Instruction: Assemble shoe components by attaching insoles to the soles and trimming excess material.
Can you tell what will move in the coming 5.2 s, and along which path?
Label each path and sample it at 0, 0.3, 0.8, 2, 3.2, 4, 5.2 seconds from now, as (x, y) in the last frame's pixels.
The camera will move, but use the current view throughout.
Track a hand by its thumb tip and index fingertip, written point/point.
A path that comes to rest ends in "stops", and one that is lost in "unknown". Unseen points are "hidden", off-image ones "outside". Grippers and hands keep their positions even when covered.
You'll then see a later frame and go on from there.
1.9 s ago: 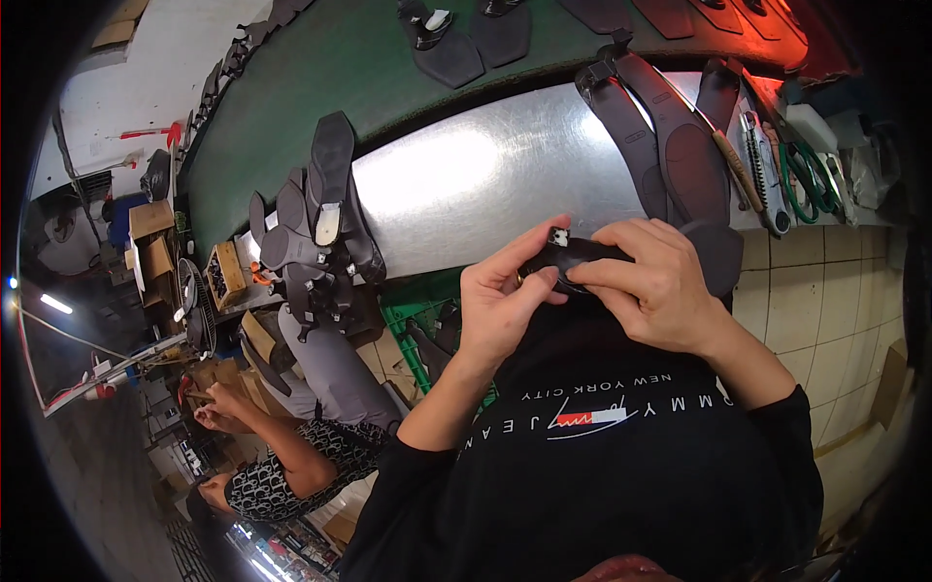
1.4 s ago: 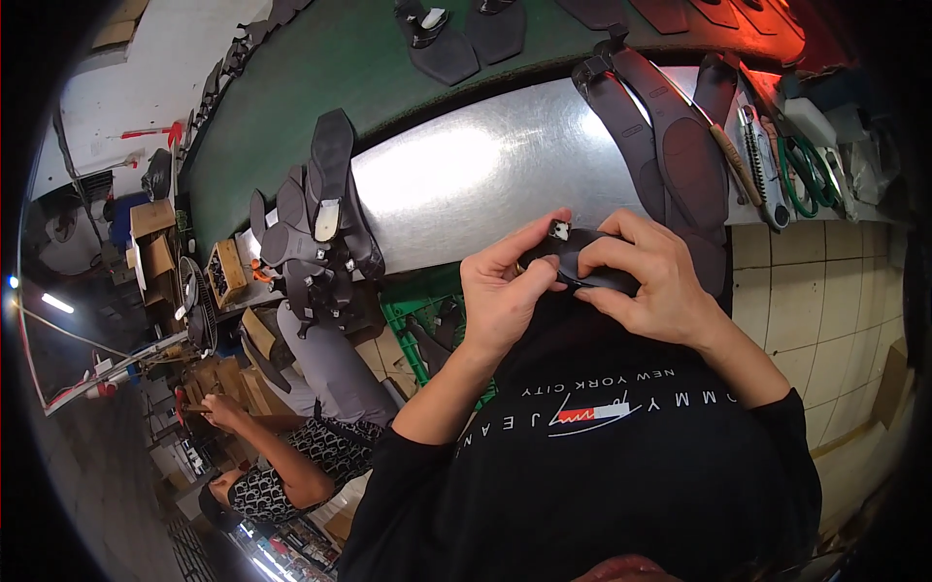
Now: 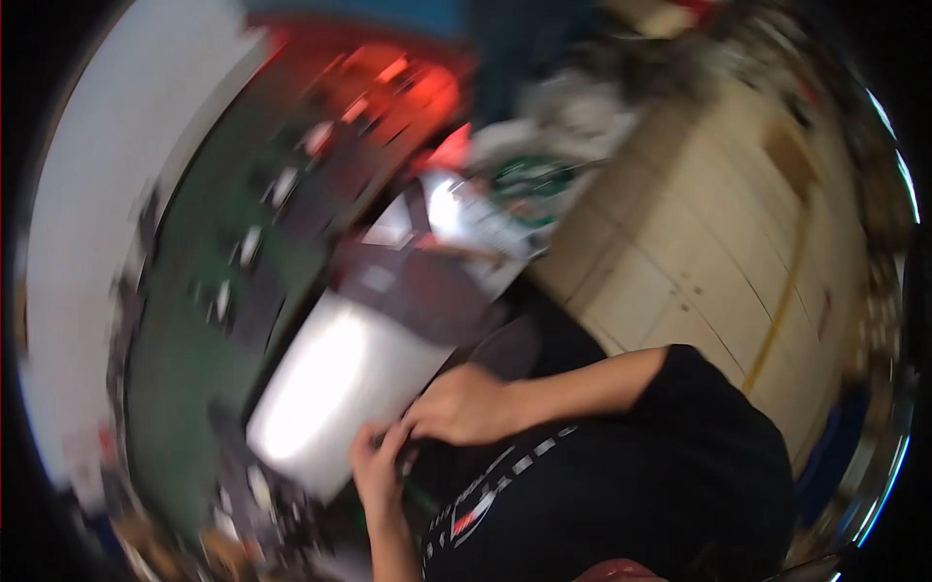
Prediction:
black shoe sole with heel: (463, 375) (468, 361) (309, 371) (317, 315) (390, 340) (292, 363) hidden
metal rod tool with wooden handle: (455, 243) (455, 243) (454, 247) (386, 406) (397, 417) (406, 436) (403, 253)
left hand: (404, 423)/(403, 423) (378, 431)/(380, 433) (314, 444)/(318, 427) (322, 401)/(339, 388) (297, 425)/(351, 413) (289, 427)/(325, 414) (217, 309)/(211, 309)
right hand: (425, 428)/(421, 420) (407, 438)/(410, 426) (400, 279)/(396, 254) (396, 406)/(355, 384) (412, 422)/(401, 422) (419, 452)/(422, 450) (433, 270)/(408, 250)

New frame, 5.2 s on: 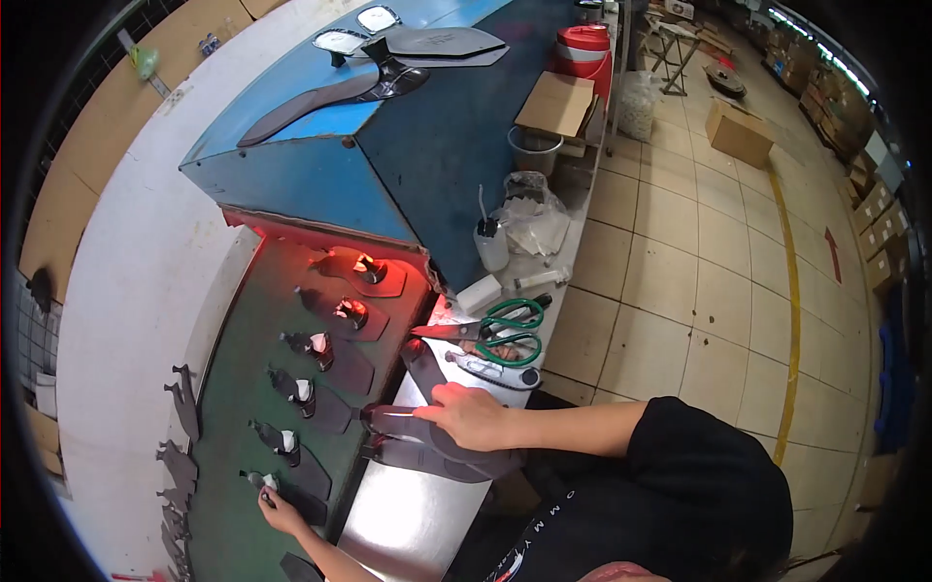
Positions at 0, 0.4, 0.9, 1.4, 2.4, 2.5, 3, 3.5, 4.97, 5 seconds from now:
black shoe sole with heel: (282, 493) (285, 491) (419, 532) (454, 487) (477, 523) (477, 523) (482, 526) (488, 530) (490, 514) (490, 514)
metal rod tool with wooden handle: (422, 416) (427, 418) (447, 416) stops
left hand: (270, 484)/(263, 484) (277, 493)/(266, 492) (393, 536)/(381, 524) (440, 548)/(416, 533) (447, 569)/(421, 555) (447, 569)/(421, 555) (452, 569)/(428, 558) (464, 576)/(441, 563) (458, 554)/(434, 533) (458, 554)/(433, 533)
right hand: (451, 422)/(425, 412) (442, 434)/(421, 420) (413, 530)/(404, 504) (477, 516)/(470, 484) (486, 543)/(450, 539) (486, 542)/(450, 539) (481, 542)/(446, 544) (481, 552)/(450, 554) (496, 546)/(476, 540) (494, 546)/(475, 541)

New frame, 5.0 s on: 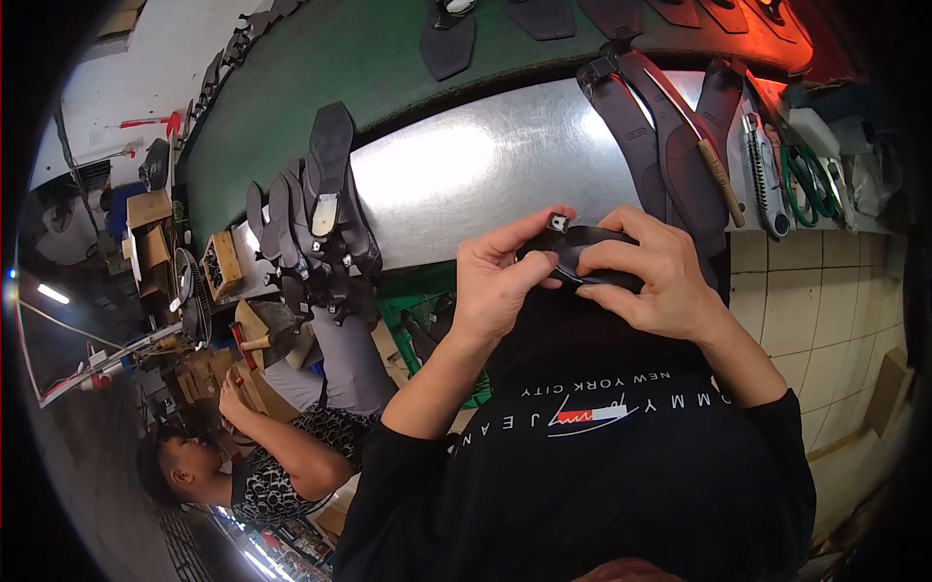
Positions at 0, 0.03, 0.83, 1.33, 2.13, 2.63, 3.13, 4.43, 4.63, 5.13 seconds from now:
black shoe sole with heel: (609, 256) (610, 256) (605, 267) (604, 284) (528, 142) (556, 154) (580, 169) (500, 115) (510, 123) (562, 155)
metal rod tool with wooden handle: (702, 143) (702, 143) (702, 143) (702, 143) (582, 218) (562, 266) (562, 275) (552, 254) (555, 255) (577, 253)
left hand: (549, 256)/(557, 208) (549, 255)/(557, 208) (552, 272)/(564, 256) (564, 272)/(555, 269) (485, 219)/(493, 214) (493, 203)/(518, 210) (438, 207)/(509, 207) (428, 198)/(495, 197) (447, 187)/(507, 191) (480, 185)/(531, 195)
right hand: (596, 294)/(595, 267) (595, 292)/(594, 267) (600, 278)/(603, 255) (589, 276)/(596, 264) (609, 239)/(580, 204) (572, 270)/(555, 209) (574, 281)/(552, 225) (565, 263)/(567, 260) (567, 267)/(569, 264) (553, 274)/(539, 220)

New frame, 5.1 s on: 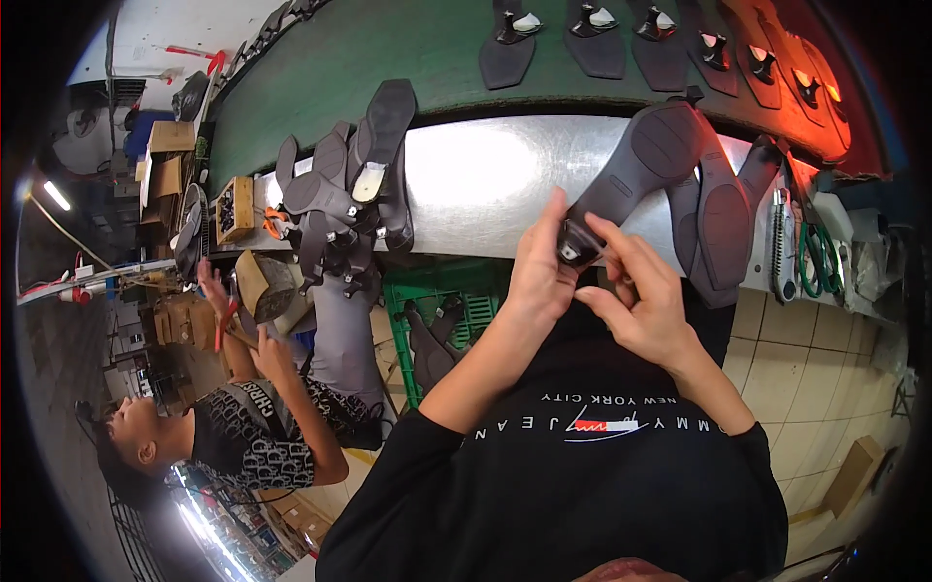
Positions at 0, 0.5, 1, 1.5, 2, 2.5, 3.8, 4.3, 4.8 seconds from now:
black shoe sole with heel: (623, 182) (619, 174) (319, 158) stops
black shoe sole with heel: (508, 42) (508, 42) (508, 42) (487, 31) (483, 37) (528, 112) (631, 263) (632, 263) (643, 274)
metal rod tool with wooden handle: (619, 272) (590, 258) (713, 165) (701, 162) (693, 172) (717, 188) stops
left hand: (540, 189)/(581, 212) (554, 200)/(568, 205) (264, 189)/(258, 187) (488, 28)/(477, 19) (471, 48)/(460, 37) (510, 109)/(503, 75) (573, 254)/(580, 211) (579, 256)/(588, 213) (574, 276)/(591, 233)
right hand: (592, 287)/(594, 234) (564, 262)/(560, 220) (720, 189)/(715, 160) (686, 173)/(690, 150) (665, 189)/(673, 153) (689, 180)/(696, 162) (647, 295)/(650, 247) (648, 294)/(647, 245) (644, 297)/(641, 248)

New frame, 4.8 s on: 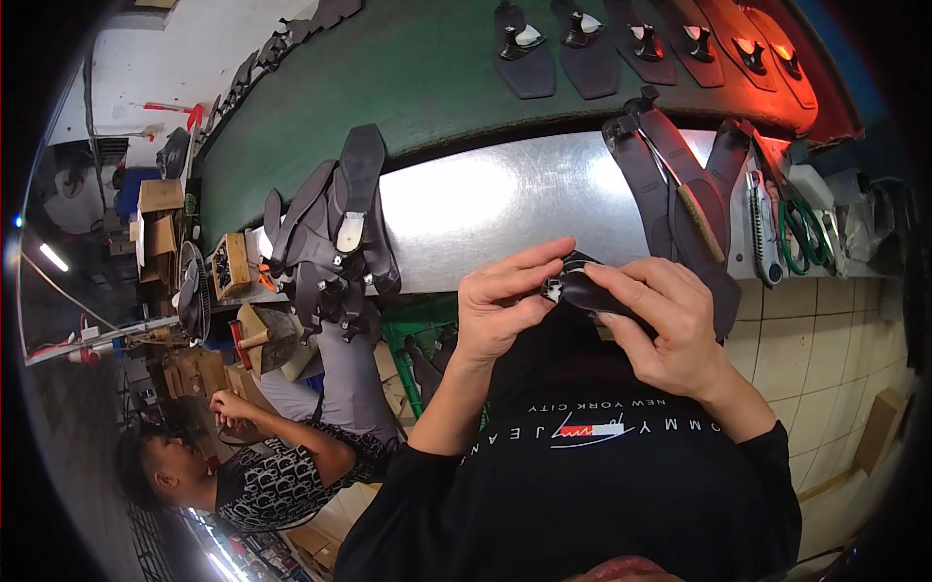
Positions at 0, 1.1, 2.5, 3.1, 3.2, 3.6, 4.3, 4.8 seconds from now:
black shoe sole with heel: (615, 291) (629, 293) (616, 308) (618, 311) (610, 309) (534, 208) (569, 128) (602, 205)
metal rod tool with wooden handle: (683, 189) (683, 189) (683, 189) (683, 189) (683, 189) (669, 176) (563, 284) (583, 276)
left hand: (548, 304)/(556, 262) (557, 299)/(568, 256) (554, 283)/(573, 289) (559, 304)/(562, 300) (546, 300)/(551, 297) (435, 256)/(441, 235) (485, 224)/(513, 225) (508, 227)/(535, 242)
right hand: (616, 315)/(603, 271) (605, 316)/(593, 299) (591, 314)/(607, 313) (587, 316)/(592, 308) (578, 310)/(585, 305) (654, 180)/(665, 158) (559, 296)/(543, 239) (590, 300)/(573, 258)

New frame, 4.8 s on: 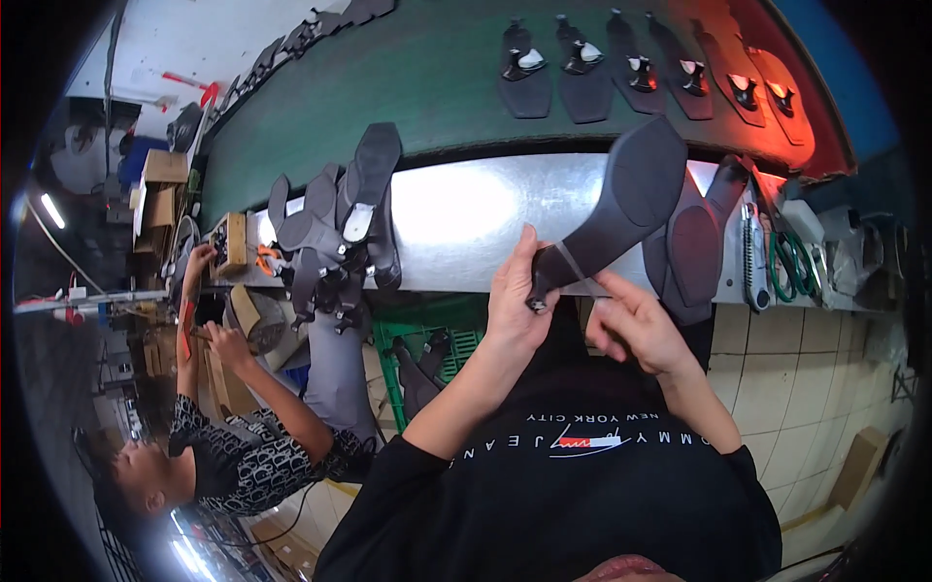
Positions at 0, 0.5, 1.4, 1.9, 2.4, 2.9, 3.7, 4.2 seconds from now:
black shoe sole with heel: (615, 221) (622, 232) (538, 171) (439, 142) hidden hidden hidden hidden
black shoe sole with heel: (523, 74) (523, 74) (523, 74) (523, 74) (523, 74) (528, 65) (630, 286) (618, 300)
metal rod tool with wooden handle: (590, 285) (601, 296) (573, 291) (612, 283) (689, 194) (704, 209) stops
left hand: (524, 232)/(548, 249) (471, 234)/(542, 262) (500, 225)/(549, 240) (388, 211)/(408, 205) (344, 158)/(331, 149) (517, 61)/(505, 52) (565, 288)/(569, 254) unknown
right hand: (595, 308)/(581, 269) (598, 305)/(577, 301) (583, 303)/(586, 301) (604, 292)/(600, 292) (700, 216)/(695, 184) (703, 216)/(706, 184) (633, 324)/(656, 286) (631, 327)/(630, 286)

